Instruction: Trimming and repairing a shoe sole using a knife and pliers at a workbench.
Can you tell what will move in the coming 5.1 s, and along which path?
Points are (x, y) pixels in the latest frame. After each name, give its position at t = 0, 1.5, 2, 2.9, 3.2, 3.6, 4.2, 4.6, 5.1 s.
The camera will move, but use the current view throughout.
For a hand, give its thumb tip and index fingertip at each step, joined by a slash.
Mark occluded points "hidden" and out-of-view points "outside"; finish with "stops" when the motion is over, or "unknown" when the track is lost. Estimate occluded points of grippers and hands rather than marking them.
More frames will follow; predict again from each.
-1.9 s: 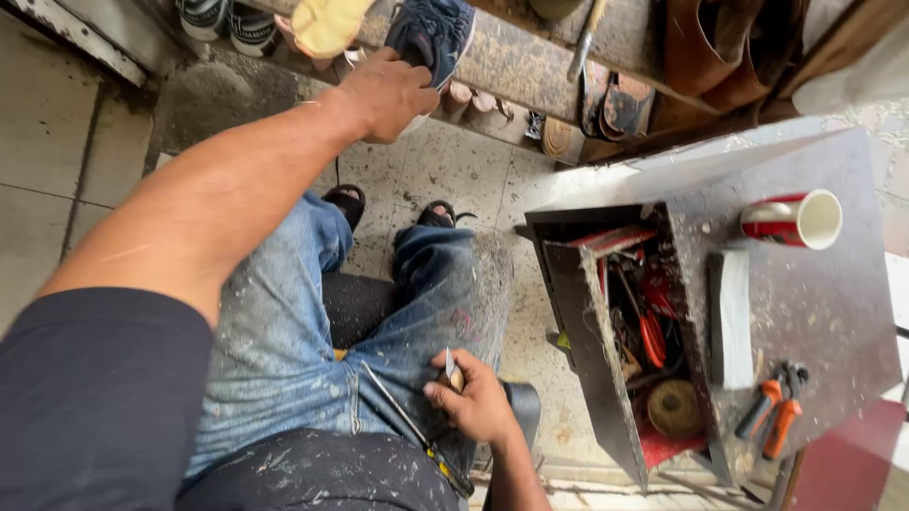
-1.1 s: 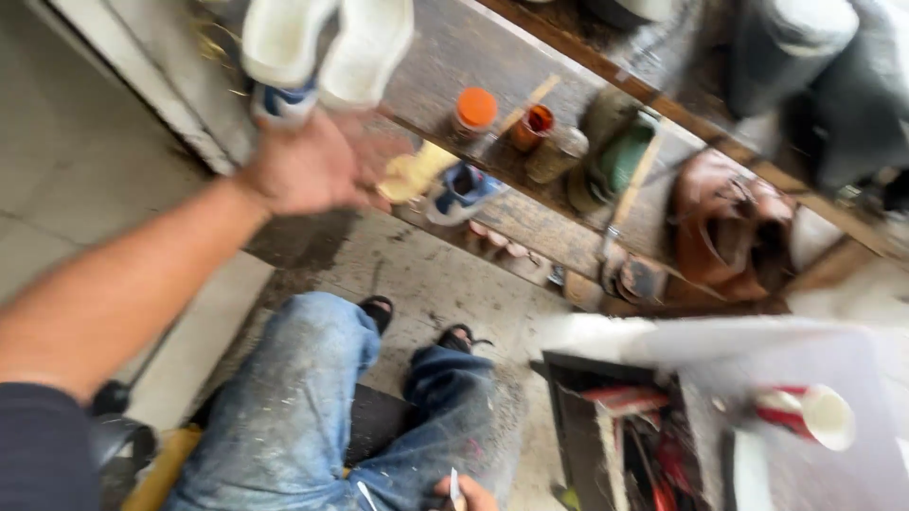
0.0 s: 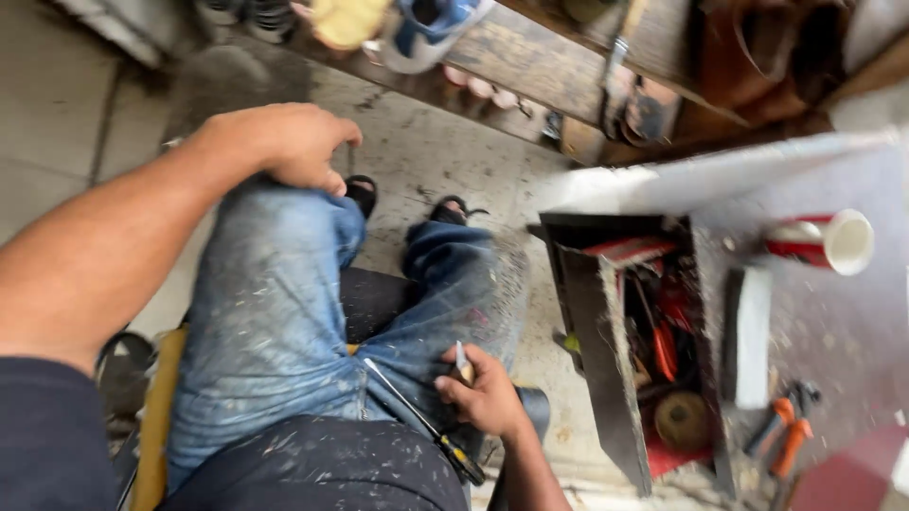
blue sneaker with orange sole: hidden (101, 106) (283, 401) (439, 453) (429, 440) (444, 397) (423, 359) (422, 356) (412, 349)
wooden-handled knife: (463, 365) (446, 350) (521, 366) (521, 451) (548, 434) (574, 411) (534, 404) (530, 393) (526, 390)
left hand: (342, 195)/(358, 144) (80, 199)/(48, 199) (221, 378)/(186, 373) (473, 440)/(462, 349) (479, 394)/(486, 343) (522, 389)/(515, 368) (500, 368)/(510, 342) stops
right hand: (438, 381)/(445, 363) (418, 365)/(428, 364) (438, 356)/(497, 371) (470, 422)/(501, 445) (494, 407)/(527, 427) (570, 419)/(572, 399) (496, 405)/(526, 397) (495, 392)/(532, 399) (491, 392)/(537, 399)

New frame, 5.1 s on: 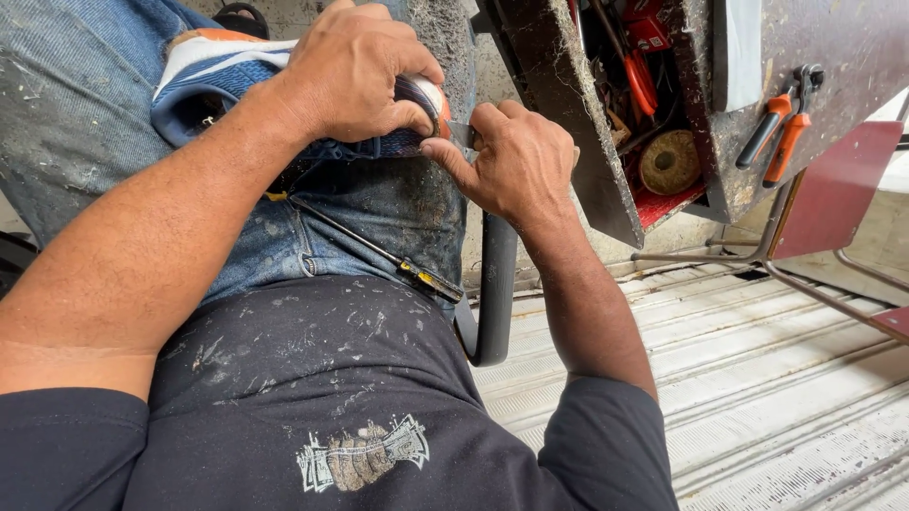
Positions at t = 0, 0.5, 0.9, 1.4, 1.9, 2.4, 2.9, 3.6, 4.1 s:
blue sneaker with orange sole: (277, 85) (273, 84) (276, 83) (258, 82) stops
wooden-handled knife: (469, 136) (471, 135) (463, 130) (448, 121) (465, 122) (464, 124) (459, 118) (459, 131) (460, 130)
left hand: (437, 123)/(436, 86) (434, 123)/(435, 88) (429, 121)/(434, 87) (425, 118)/(430, 83) (425, 115)/(431, 77) (424, 116)/(431, 76) (426, 119)/(430, 77) (421, 109)/(429, 76) (423, 110)/(430, 72)
right hand: (425, 147)/(488, 147) (426, 149)/(489, 141) (423, 147)/(473, 133) (415, 135)/(454, 130) (414, 135)/(482, 133) (413, 138)/(484, 131) (411, 138)/(479, 118) (416, 133)/(466, 136) (413, 131)/(476, 138)

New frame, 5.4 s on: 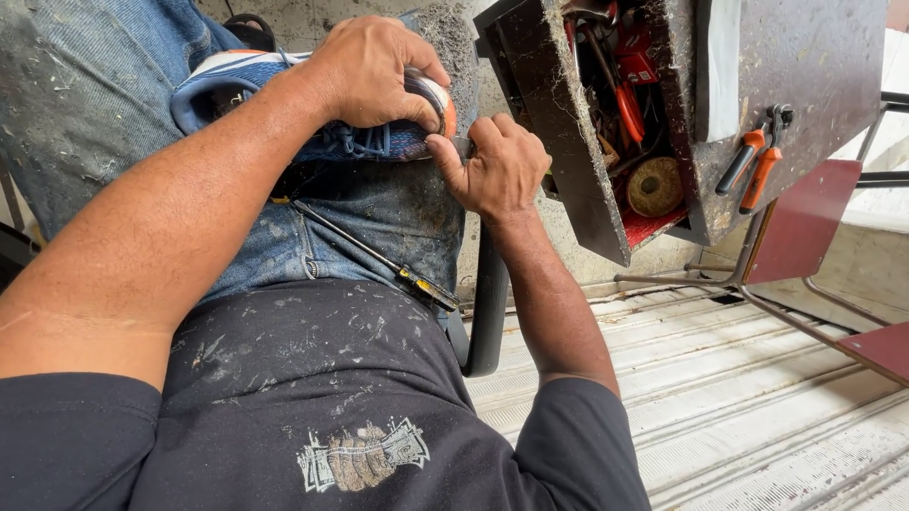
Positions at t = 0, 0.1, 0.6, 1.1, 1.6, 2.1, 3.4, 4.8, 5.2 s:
blue sneaker with orange sole: (290, 85) (288, 86) (287, 83) (291, 83) (291, 86) (289, 83) (369, 139) (377, 143) (376, 142)
wooden-handled knife: (469, 148) (469, 148) (459, 141) (463, 148) (473, 146) (461, 140) (490, 85) (492, 92) (498, 80)
left hand: (437, 118)/(445, 86) (437, 118)/(446, 87) (438, 118)/(444, 88) (440, 117)/(446, 90) (440, 117)/(447, 86) (440, 116)/(444, 83) (454, 30)/(429, 46) (465, 39)/(434, 51) (460, 61)/(424, 31)
right hand: (432, 139)/(483, 157) (432, 140)/(485, 157) (415, 152)/(464, 143) (420, 149)/(472, 155) (417, 154)/(491, 155) (419, 143)/(458, 146) (459, 46)/(460, 44) (456, 71)/(456, 51) (455, 74)/(480, 50)

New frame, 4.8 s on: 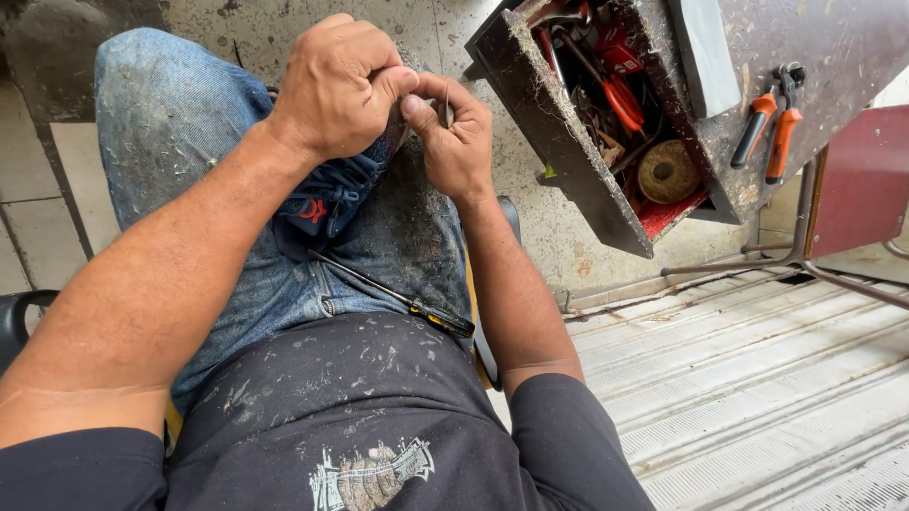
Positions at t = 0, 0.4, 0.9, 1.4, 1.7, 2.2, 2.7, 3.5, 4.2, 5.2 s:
blue sneaker with orange sole: (348, 177) (346, 177) (374, 156) (373, 162) (369, 176) (368, 180) (366, 180) stops
wooden-handled knife: (446, 112) (449, 100) (467, 150) (448, 164) (431, 174) (417, 180) (424, 165) (418, 175) (404, 171) (417, 168)
left hand: (410, 70)/(385, 87) (406, 91)/(372, 71) (388, 207)/(408, 103) (411, 185)/(405, 102) (376, 223)/(415, 137) (373, 228)/(415, 141) (375, 226)/(414, 140) (371, 228)/(416, 152) (359, 226)/(404, 150) (362, 227)/(408, 146)
right hand: (406, 100)/(406, 82) (407, 103)/(426, 77) (434, 176)/(452, 141) (427, 187)/(452, 161) (429, 175)/(426, 170) (414, 178)/(422, 169) (414, 173)/(425, 167) (413, 173)/(435, 178) (397, 176)/(414, 171) (398, 172)/(420, 172)

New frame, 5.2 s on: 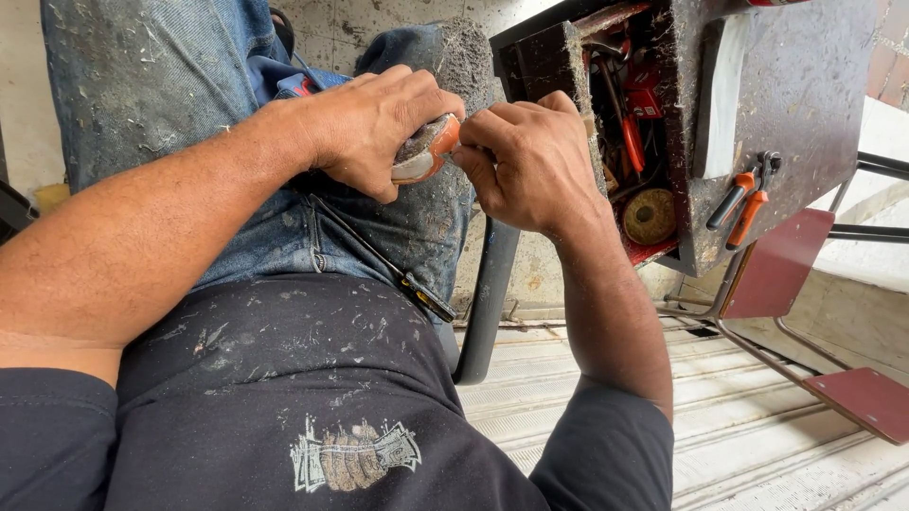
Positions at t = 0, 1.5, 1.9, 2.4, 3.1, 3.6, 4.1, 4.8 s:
blue sneaker with orange sole: (401, 139) (399, 139) (392, 131) (400, 125) (392, 123) (393, 116) (395, 125) (385, 127)
wooden-handled knife: (476, 149) (519, 152) (441, 170) (477, 158) (464, 142) (475, 137) (543, 138) (488, 176)
left hand: (385, 192)/(458, 123) (381, 186)/(455, 119) (374, 182)/(444, 106) (379, 179)/(451, 92) (378, 176)/(444, 87) (380, 169)/(445, 84) (382, 181)/(444, 99) (407, 141)/(389, 106)
right hand: (456, 148)/(477, 154) (454, 141)/(465, 161) (444, 134)/(452, 146) (445, 145)/(449, 153) (434, 129)/(448, 147) (434, 117)/(448, 132) (587, 105)/(560, 95) (441, 185)/(462, 125)

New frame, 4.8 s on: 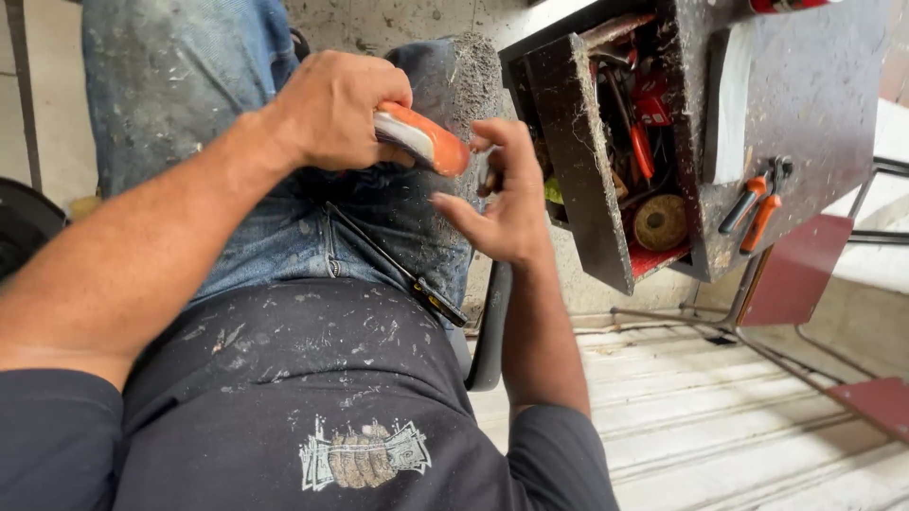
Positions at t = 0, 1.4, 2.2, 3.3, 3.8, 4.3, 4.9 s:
wooden-handled knife: (491, 177) (541, 171) (507, 158) (480, 153) (500, 155) (521, 128) (500, 145)
left hand: (413, 148)/(394, 114) (418, 115)/(403, 108) (415, 107)/(391, 107) (396, 102)/(382, 107) (414, 110)/(381, 110) (399, 109)/(381, 113) (392, 110)/(379, 118)
right hand: (446, 188)/(465, 130) (484, 157)/(491, 165) (472, 151)/(481, 158) (483, 124)/(483, 135) (462, 145)/(479, 149) (460, 142)/(466, 149) (466, 137)/(471, 144)

